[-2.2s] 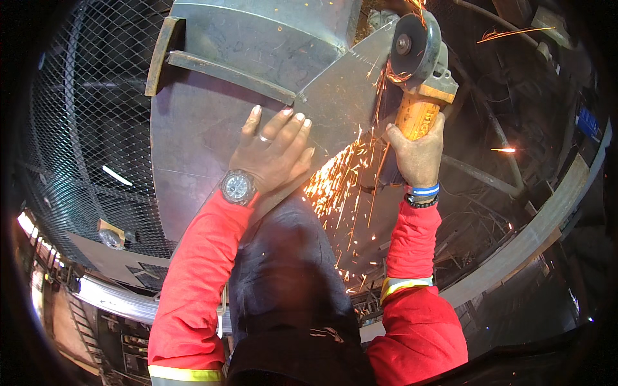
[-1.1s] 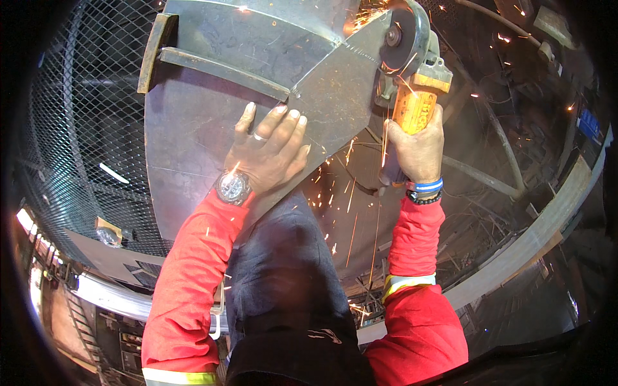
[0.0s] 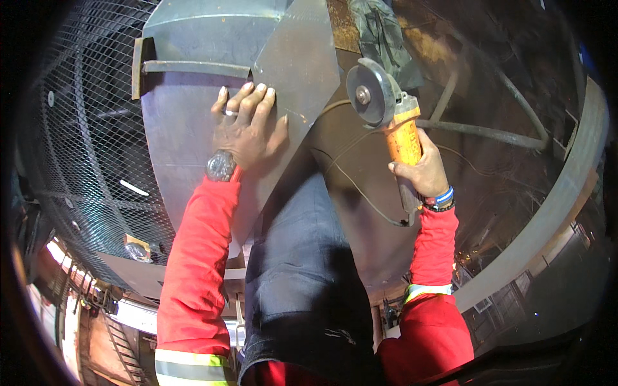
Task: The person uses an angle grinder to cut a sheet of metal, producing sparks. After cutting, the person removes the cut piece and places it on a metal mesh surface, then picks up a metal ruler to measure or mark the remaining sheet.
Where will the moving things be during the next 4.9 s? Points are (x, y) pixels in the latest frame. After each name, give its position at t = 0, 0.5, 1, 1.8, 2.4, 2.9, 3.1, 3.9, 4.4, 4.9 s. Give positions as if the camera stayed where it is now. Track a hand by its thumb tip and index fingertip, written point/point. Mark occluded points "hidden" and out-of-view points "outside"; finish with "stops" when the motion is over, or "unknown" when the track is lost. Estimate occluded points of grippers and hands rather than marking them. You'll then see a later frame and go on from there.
orange angle grinder: (398, 124) (380, 33) (386, 56) (371, 140) (371, 215) (240, 338) (198, 316) (180, 250) (176, 272) (177, 273)
right hand: (390, 163)/(399, 134) (378, 64)/(374, 39) (387, 90)/(379, 58) (363, 169)/(367, 144) (387, 219)/(362, 194) (262, 302)/(251, 275) (218, 312)/(210, 293) (430, 202)/(431, 195) (330, 297)/(327, 282) unknown

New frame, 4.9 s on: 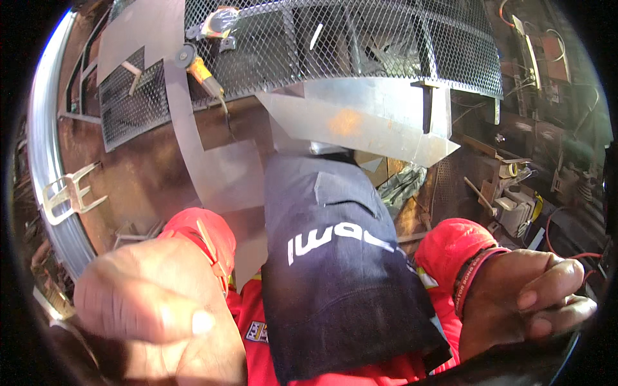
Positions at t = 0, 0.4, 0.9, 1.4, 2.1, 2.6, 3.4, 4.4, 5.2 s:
curved steel plate with pointed ends: (357, 125) (357, 125) (357, 125) (363, 119) (394, 135) (420, 97) outside (346, 68) (370, 79)
left hand: outside outside (314, 184)/(311, 177) (231, 195)/(228, 197) (362, 134)/(365, 130) (427, 115)/(430, 101) (366, 166)/(356, 157) (361, 88)/(362, 81) (330, 85)/(342, 77)
right hand: (522, 367)/(539, 351) (491, 367)/(505, 365) (403, 171)/(393, 170) (386, 135)/(379, 136) (414, 139)/(409, 143) (444, 96)/(438, 98) outside (386, 88)/(371, 76) (354, 89)/(354, 88)

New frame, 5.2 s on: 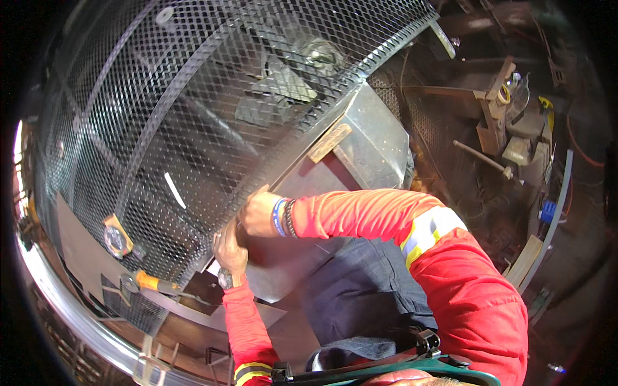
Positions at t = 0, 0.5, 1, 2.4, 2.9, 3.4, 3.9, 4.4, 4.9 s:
curved steel plate with pointed ends: (263, 179) (267, 176) (271, 169) (284, 160) (284, 150) (294, 145) (293, 139) stops
left hand: (233, 236)/(233, 219) (232, 236)/(230, 222) (233, 233)/(232, 222) (226, 232)/(226, 225) (227, 228)/(226, 221) (258, 193)/(253, 180) (264, 171)/(263, 163) (266, 175)/(268, 161) (269, 174)/(273, 158)
right hand: (255, 223)/(255, 218) (254, 233)/(255, 225) (248, 225)/(252, 218) (383, 146)/(382, 138) (357, 95)/(351, 86) (348, 98)/(341, 89) (393, 128)/(396, 118) (386, 134)/(388, 123) (385, 133)/(388, 124)

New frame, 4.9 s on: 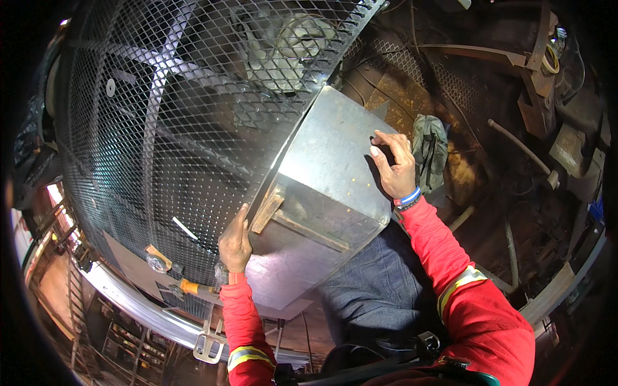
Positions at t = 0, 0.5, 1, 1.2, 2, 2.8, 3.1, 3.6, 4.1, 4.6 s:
curved steel plate with pointed ends: (267, 176) (266, 177) (261, 182) (262, 180) (264, 187) (264, 188) (263, 187) (266, 180) (263, 181) (265, 175)
left hand: (243, 222)/(243, 206) (245, 221)/(244, 204) (247, 223)/(250, 201) (248, 220)/(251, 201) (251, 223)/(256, 202) (253, 227)/(254, 206) (250, 227)/(254, 207) (250, 227)/(255, 211) (247, 225)/(251, 202) (254, 209)/(256, 183)
right hand: (371, 151)/(376, 135) (372, 149)/(377, 133) (374, 147)/(379, 132) (375, 145)/(379, 131) (367, 136)/(369, 122) (367, 136)/(368, 121) (366, 136)/(367, 121) (362, 138)/(364, 123) (355, 140)/(362, 125) (355, 141)/(362, 125)

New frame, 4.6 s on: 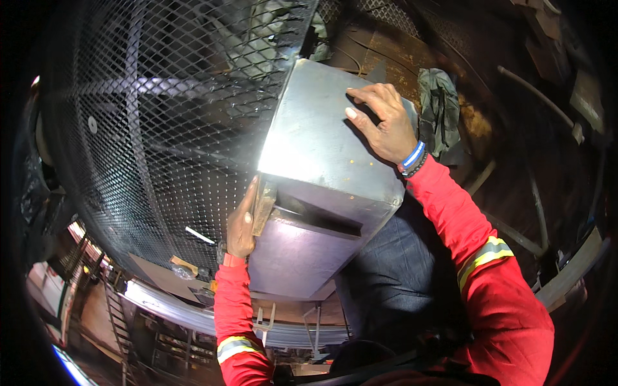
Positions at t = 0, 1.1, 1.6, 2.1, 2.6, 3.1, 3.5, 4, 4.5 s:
curved steel plate with pointed ends: (257, 172) (256, 200) (248, 205) (262, 217) (259, 222) (228, 229) (168, 274) (164, 262) (152, 255)
left hand: (251, 212)/(251, 180) (276, 202)/(276, 172) (271, 203)/(271, 174) (276, 182)/(273, 174) (272, 213)/(266, 211) (218, 224)/(217, 221) (180, 278)/(173, 276) (209, 277)/(190, 276) (210, 283)/(196, 286)
right hand: (347, 116)/(352, 95) (374, 87)/(370, 73) (369, 92)/(366, 76) (289, 187)/(271, 164) (267, 238)/(252, 231) (262, 266)/(257, 257) (191, 282)/(186, 248) (185, 270)/(182, 269) (193, 283)/(206, 289)

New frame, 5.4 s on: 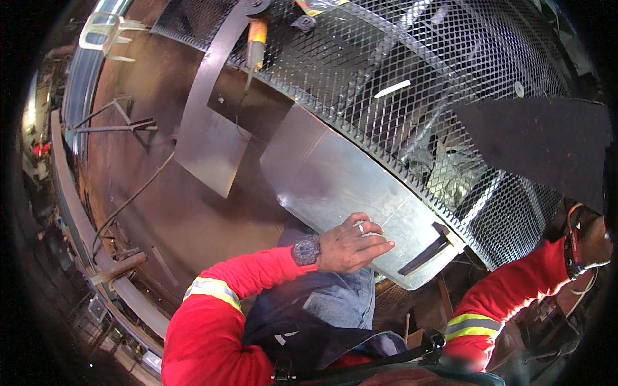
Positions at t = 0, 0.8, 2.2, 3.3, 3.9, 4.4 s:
curved steel plate with pointed ends: (555, 145) (375, 149) (410, 185) (412, 183) (407, 184) (412, 191)
left hand: (372, 253)/(393, 242) (380, 159)/(383, 145) (375, 151)/(392, 160) (381, 160)/(392, 164) (374, 155)/(381, 154) (383, 167)/(387, 164)
right hand: (592, 185)/(603, 185) (394, 176)/(393, 167) (389, 171)/(386, 172) (398, 179)/(395, 180) (394, 177)/(392, 178) (399, 187)/(399, 184)

